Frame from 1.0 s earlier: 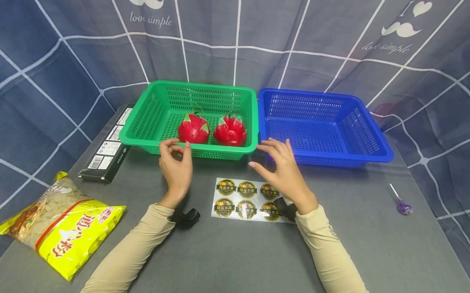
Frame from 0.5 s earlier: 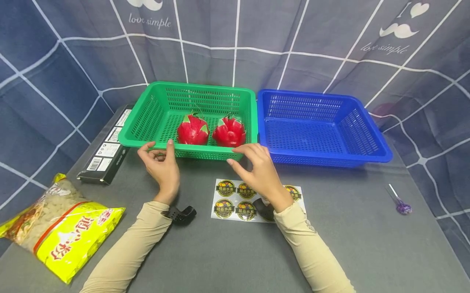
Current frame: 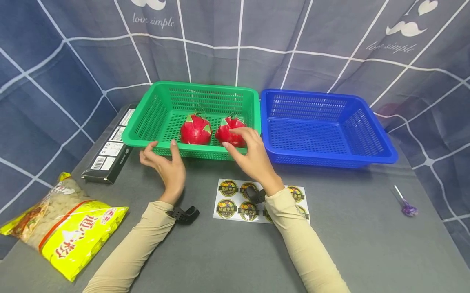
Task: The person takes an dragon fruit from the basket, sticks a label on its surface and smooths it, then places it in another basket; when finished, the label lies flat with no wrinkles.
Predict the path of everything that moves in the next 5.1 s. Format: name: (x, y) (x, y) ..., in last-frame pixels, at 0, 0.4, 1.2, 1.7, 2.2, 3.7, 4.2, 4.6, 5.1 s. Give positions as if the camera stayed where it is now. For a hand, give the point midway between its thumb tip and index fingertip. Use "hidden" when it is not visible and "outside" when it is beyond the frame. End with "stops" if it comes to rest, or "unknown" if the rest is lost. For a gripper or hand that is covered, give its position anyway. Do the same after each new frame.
red dragon fruit: (231, 130) (231, 130) (227, 131) (226, 133) (226, 133) (226, 128) (227, 124) (238, 124) (254, 138)
right hand: (225, 138) (218, 110) (216, 121) (216, 126) (216, 133) (224, 115) (229, 115) (248, 117) (269, 136)

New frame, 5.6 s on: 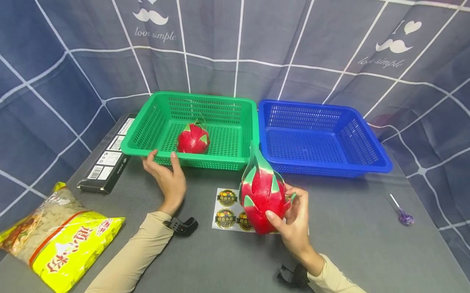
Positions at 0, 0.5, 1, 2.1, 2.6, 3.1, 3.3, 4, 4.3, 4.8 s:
red dragon fruit: (263, 195) (258, 251) (254, 257) (250, 256) stops
left hand: (161, 153) (161, 153) (160, 152) (164, 155) (221, 177) (236, 202) (235, 206) (235, 207) unknown
right hand: (276, 207) (271, 262) (262, 274) (279, 243) (287, 209) (280, 194) (276, 193) (272, 200) stops

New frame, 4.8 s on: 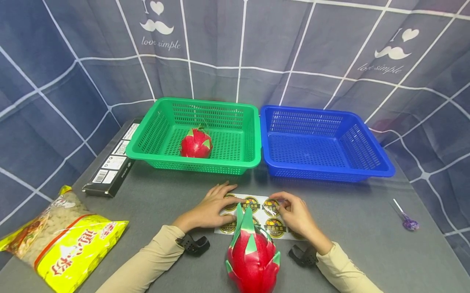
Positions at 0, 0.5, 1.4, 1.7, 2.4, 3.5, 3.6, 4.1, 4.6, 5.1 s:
red dragon fruit: (253, 260) (253, 260) (253, 260) (253, 260) (252, 260) (249, 214) (248, 212) stops
round black and gold label sticker: (272, 207) (273, 206) (279, 198) (278, 202) (274, 208) (282, 214) (280, 216) (268, 223) stops
left hand: (237, 211) (237, 209) (248, 209) (254, 223) (255, 236) (241, 195) (240, 193) stops
right hand: (275, 205) (273, 205) (277, 198) (275, 201) (270, 210) (276, 209) (274, 211) (263, 218) stops

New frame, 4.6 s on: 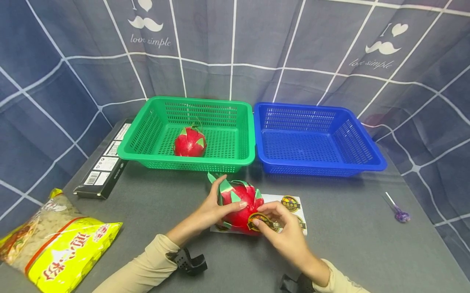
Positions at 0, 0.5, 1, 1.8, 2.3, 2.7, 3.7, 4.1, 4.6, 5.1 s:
red dragon fruit: (242, 207) (242, 207) (245, 206) (248, 208) (248, 208) (247, 208) (247, 209) (245, 209) (249, 212) (252, 228)
round black and gold label sticker: (259, 222) (261, 219) (262, 213) (264, 217) (264, 216) (262, 214) (260, 214) (258, 213) (259, 222) (260, 251)
left hand: (232, 190) (232, 190) (233, 190) (235, 192) (234, 192) (234, 192) (233, 192) (233, 192) (237, 193) (248, 209)
right hand: (254, 219) (254, 216) (259, 207) (256, 208) (257, 206) (259, 203) (264, 200) (264, 200) (264, 201) (260, 208)

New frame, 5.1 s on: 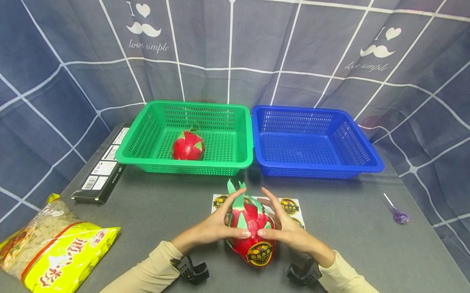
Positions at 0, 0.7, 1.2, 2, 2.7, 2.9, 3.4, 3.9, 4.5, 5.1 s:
red dragon fruit: (250, 230) (251, 243) (253, 241) (260, 233) (281, 209) (295, 190) (298, 144) (282, 135) (278, 149) (277, 150)
round black and gold label sticker: (259, 254) (258, 271) (259, 269) (267, 264) (285, 237) (295, 213) (301, 158) (282, 142) (280, 154) (278, 152)
left hand: (246, 212) (251, 223) (251, 221) (249, 216) (238, 200) (239, 192) (266, 173) (270, 157) stops
right hand: (259, 210) (254, 230) (256, 232) (264, 227) (285, 198) (302, 177) (310, 124) (287, 118) (280, 133) (279, 135)

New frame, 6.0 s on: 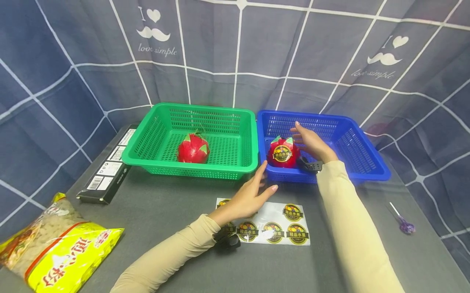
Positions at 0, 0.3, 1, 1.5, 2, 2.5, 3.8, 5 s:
left hand: (271, 174) (265, 188) (197, 168) (162, 157) (157, 158) unknown
right hand: (292, 126) (297, 126) (269, 129) (234, 145) (205, 149) (183, 143) (195, 140) (191, 136)

